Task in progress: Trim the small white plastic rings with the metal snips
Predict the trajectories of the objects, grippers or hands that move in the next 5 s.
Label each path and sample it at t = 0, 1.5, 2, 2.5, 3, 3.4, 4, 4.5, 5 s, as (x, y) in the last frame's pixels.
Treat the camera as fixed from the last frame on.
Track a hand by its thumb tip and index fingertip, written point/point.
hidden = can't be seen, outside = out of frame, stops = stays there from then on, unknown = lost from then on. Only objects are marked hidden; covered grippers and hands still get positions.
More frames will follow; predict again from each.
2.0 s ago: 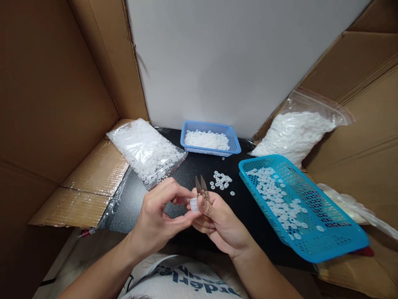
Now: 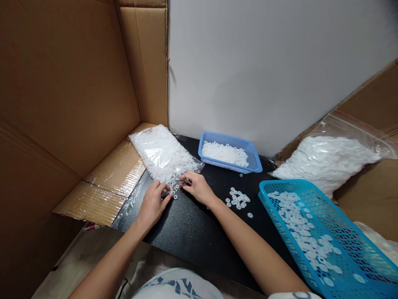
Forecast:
metal thread snips: (186, 181) (226, 217) (249, 226) (249, 227) (246, 228) (241, 228) (243, 225) (250, 219) (237, 229)
stack of white plastic rings: hidden (208, 211) (227, 222) (231, 224) (228, 226) (226, 227) (227, 216) (224, 217) (223, 221)
left hand: (169, 193)/(169, 193) (214, 208)/(211, 197) (237, 217)/(232, 199) (241, 219)/(237, 195) (238, 218)/(234, 191) (239, 219)/(232, 194) (237, 226)/(231, 204) (234, 224)/(229, 207) (231, 229)/(221, 214)
right hand: (175, 185)/(175, 178) (200, 221)/(210, 210) (218, 229)/(227, 220) (217, 227)/(228, 219) (216, 228)/(224, 220) (211, 228)/(223, 221) (221, 218)/(227, 213) (251, 231)/(254, 195) (239, 228)/(249, 212)

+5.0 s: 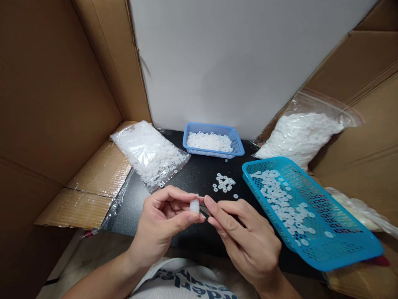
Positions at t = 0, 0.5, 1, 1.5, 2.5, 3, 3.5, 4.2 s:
metal thread snips: (207, 213) (206, 214) (205, 215) (205, 216) (203, 217) (200, 218) (237, 190) (206, 206)
stack of white plastic rings: (195, 207) (194, 208) (195, 211) (194, 212) (193, 214) (190, 215) (188, 203) (191, 207)
left hand: (202, 213)/(193, 201) (203, 215)/(196, 202) (203, 216)/(197, 202) (201, 219)/(196, 205) (201, 220)/(200, 206) (198, 220)/(194, 210) (194, 214)/(191, 197) (198, 214)/(192, 199)
right hand: (213, 212)/(210, 194) (212, 212)/(208, 196) (212, 213)/(204, 193) (212, 214)/(199, 201) (214, 218)/(198, 203) (216, 214)/(193, 202) (223, 185)/(219, 173) (211, 208)/(204, 184)

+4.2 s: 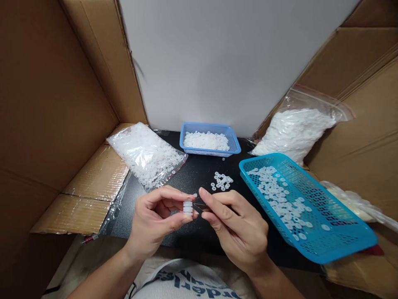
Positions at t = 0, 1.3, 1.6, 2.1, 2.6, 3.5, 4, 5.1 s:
metal thread snips: (202, 207) (198, 211) (198, 212) (201, 207) (208, 203) (222, 203) (218, 197) (198, 202)
stack of white plastic rings: (188, 208) (189, 208) (189, 208) (189, 208) (192, 198) (198, 210) (192, 205) (190, 204)
left hand: (195, 216)/(188, 201) (197, 217)/(189, 203) (197, 216)/(189, 203) (198, 216)/(190, 202) (193, 206)/(198, 201) (204, 216)/(192, 189) (197, 208)/(187, 191) (196, 205)/(188, 201)
right hand: (208, 209)/(200, 186) (205, 210)/(190, 198) (205, 210)/(190, 198) (207, 209)/(195, 192) (185, 203)/(191, 200) (205, 198)/(204, 211) (222, 206)/(210, 180) (207, 206)/(192, 189)

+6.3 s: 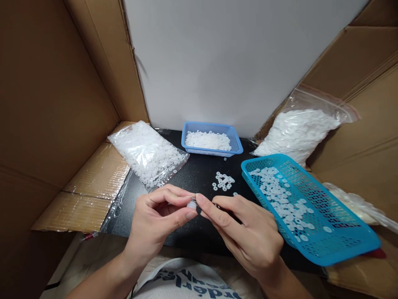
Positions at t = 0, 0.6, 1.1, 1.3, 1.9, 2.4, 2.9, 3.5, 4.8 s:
metal thread snips: (199, 207) (231, 189) (219, 196) (225, 199) (220, 198) (218, 191) (217, 188) stops
stack of white plastic rings: (192, 205) (190, 210) (198, 211) (196, 207) (198, 206) (199, 206) (204, 207) (203, 205) (202, 203)
left hand: (197, 210)/(192, 204) (197, 221)/(175, 172) (204, 222)/(182, 172) (203, 221)/(180, 173) (204, 216)/(182, 173) (206, 214)/(186, 173) (208, 217)/(188, 170) (208, 214)/(188, 169) (206, 210)/(190, 167)
right hand: (209, 207)/(196, 196) (218, 185)/(212, 182) (209, 198)/(198, 206) (209, 199)/(201, 202) (204, 200)/(200, 200) (208, 193)/(199, 192) (213, 192)/(201, 194) (214, 190)/(203, 189) (203, 195)/(200, 189)

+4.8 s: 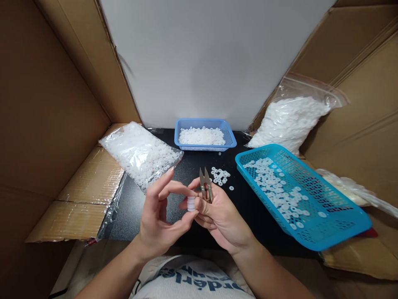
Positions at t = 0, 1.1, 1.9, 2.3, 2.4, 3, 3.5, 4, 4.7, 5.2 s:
metal thread snips: (206, 187) (212, 189) (225, 194) (226, 183) (222, 181) (249, 171) (249, 163) (240, 179) (230, 210) (232, 222)
stack of white plastic rings: (192, 203) (191, 206) (203, 191) (213, 179) (215, 178) (226, 163) (226, 160) (219, 177) (217, 198) (219, 218)
left hand: (197, 210)/(174, 169) (196, 216)/(170, 168) (197, 194)/(201, 190) (216, 181)/(214, 177) (221, 179)/(217, 175) (225, 164)/(222, 150) (224, 165)/(223, 138) (218, 183)/(213, 151) (207, 199)/(207, 178) (201, 212)/(227, 227)
right hand: (191, 196)/(191, 188) (196, 195)/(193, 190) (201, 191)/(203, 192) (221, 181)/(218, 180) (220, 182)/(216, 180) (228, 167)/(227, 167) (227, 158)/(225, 163) (236, 179)/(224, 172) (235, 217)/(214, 197) (239, 225)/(213, 210)

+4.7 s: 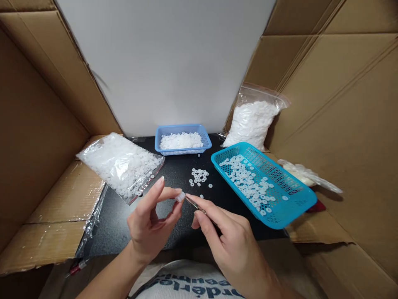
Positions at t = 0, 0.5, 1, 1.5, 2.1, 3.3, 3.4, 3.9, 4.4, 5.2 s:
metal thread snips: (197, 207) (198, 217) (198, 218) (241, 230) (224, 213) (218, 203) (215, 198) (193, 148) (160, 181) hidden
stack of white plastic rings: (180, 197) (179, 214) (183, 214) (192, 224) (194, 216) (197, 204) (197, 202) hidden hidden hidden
left hand: (178, 200)/(162, 179) (173, 212)/(167, 214) (179, 212)/(163, 187) (196, 225)/(166, 169) (200, 221)/(200, 212) (182, 202)/(179, 183) (181, 201)/(180, 185) (136, 199)/(140, 197) (140, 200)/(144, 198) (137, 200)/(142, 196)
right hand: (201, 212)/(183, 196) (203, 218)/(183, 209) (211, 221)/(190, 209) (217, 221)/(210, 214) (198, 215)/(200, 222) (193, 209)/(199, 204) (193, 204)/(197, 199) (182, 149)/(185, 149) (152, 183)/(153, 176) unknown

